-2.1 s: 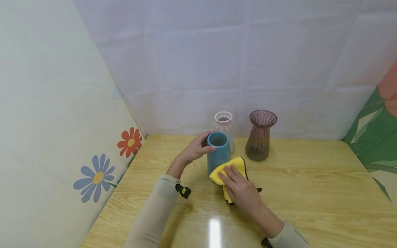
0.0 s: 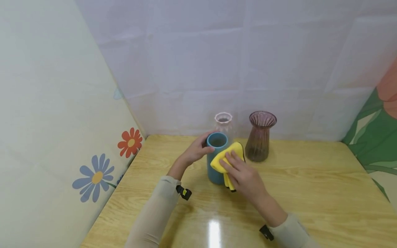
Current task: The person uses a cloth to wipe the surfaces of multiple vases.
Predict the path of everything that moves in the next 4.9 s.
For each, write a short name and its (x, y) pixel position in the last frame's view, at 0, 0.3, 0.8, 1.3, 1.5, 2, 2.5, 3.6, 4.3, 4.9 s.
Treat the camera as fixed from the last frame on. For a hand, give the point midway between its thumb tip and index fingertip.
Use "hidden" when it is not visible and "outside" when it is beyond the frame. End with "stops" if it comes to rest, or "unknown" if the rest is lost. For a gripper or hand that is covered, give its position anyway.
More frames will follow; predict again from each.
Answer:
yellow cloth: (227, 155) (227, 159) (228, 163) (228, 167) (229, 169) (230, 171) (230, 171) (225, 155) (227, 163) (228, 168)
right hand: (217, 165) (216, 169) (217, 174) (216, 179) (216, 180) (216, 184) (227, 174) (216, 165) (215, 175) (215, 180)

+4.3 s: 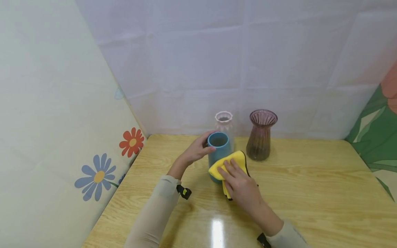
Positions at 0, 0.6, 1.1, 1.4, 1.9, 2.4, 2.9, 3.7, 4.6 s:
yellow cloth: (227, 162) (228, 167) (229, 171) (230, 172) (231, 171) (230, 154) (226, 154) (228, 160) (230, 165)
right hand: (215, 174) (215, 179) (215, 183) (215, 184) (228, 174) (226, 161) (219, 164) (217, 172) (217, 177)

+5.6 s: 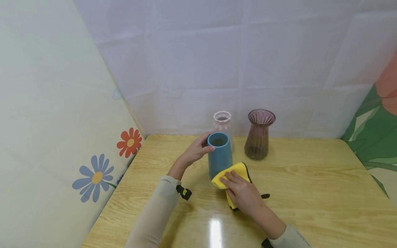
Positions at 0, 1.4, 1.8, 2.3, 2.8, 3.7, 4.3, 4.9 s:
yellow cloth: (231, 172) (225, 153) (226, 156) (228, 160) (229, 164) (232, 174) (236, 155) (227, 152)
right hand: (217, 184) (218, 162) (217, 167) (216, 172) (216, 176) (219, 183) (233, 161) (221, 159)

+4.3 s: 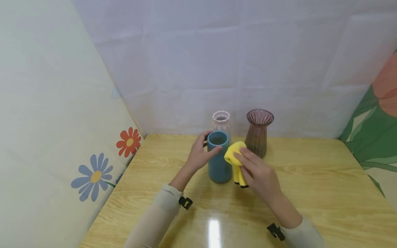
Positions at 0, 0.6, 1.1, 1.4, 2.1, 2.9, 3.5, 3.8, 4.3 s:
yellow cloth: (234, 154) (225, 151) (226, 153) (227, 156) (228, 162) (229, 168) (229, 171) (228, 172) (230, 169)
right hand: (231, 161) (219, 159) (218, 165) (217, 168) (217, 174) (217, 180) (221, 178) (225, 176) (226, 174)

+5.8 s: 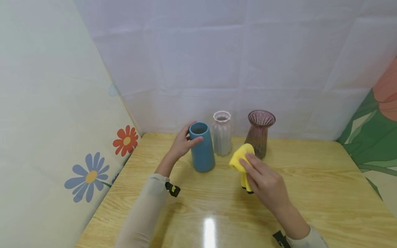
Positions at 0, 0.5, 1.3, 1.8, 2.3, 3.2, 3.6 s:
blue ceramic vase: (202, 147) (198, 142) (195, 134) (194, 133) (189, 130) stops
yellow cloth: (240, 158) (243, 156) (247, 151) (242, 147) (238, 142) (235, 137) (235, 136)
left hand: (193, 129) (187, 124) (182, 116) (180, 115) (188, 115) (201, 120) (205, 121)
right hand: (237, 166) (239, 164) (242, 159) (238, 154) (233, 149) (231, 142) (231, 140)

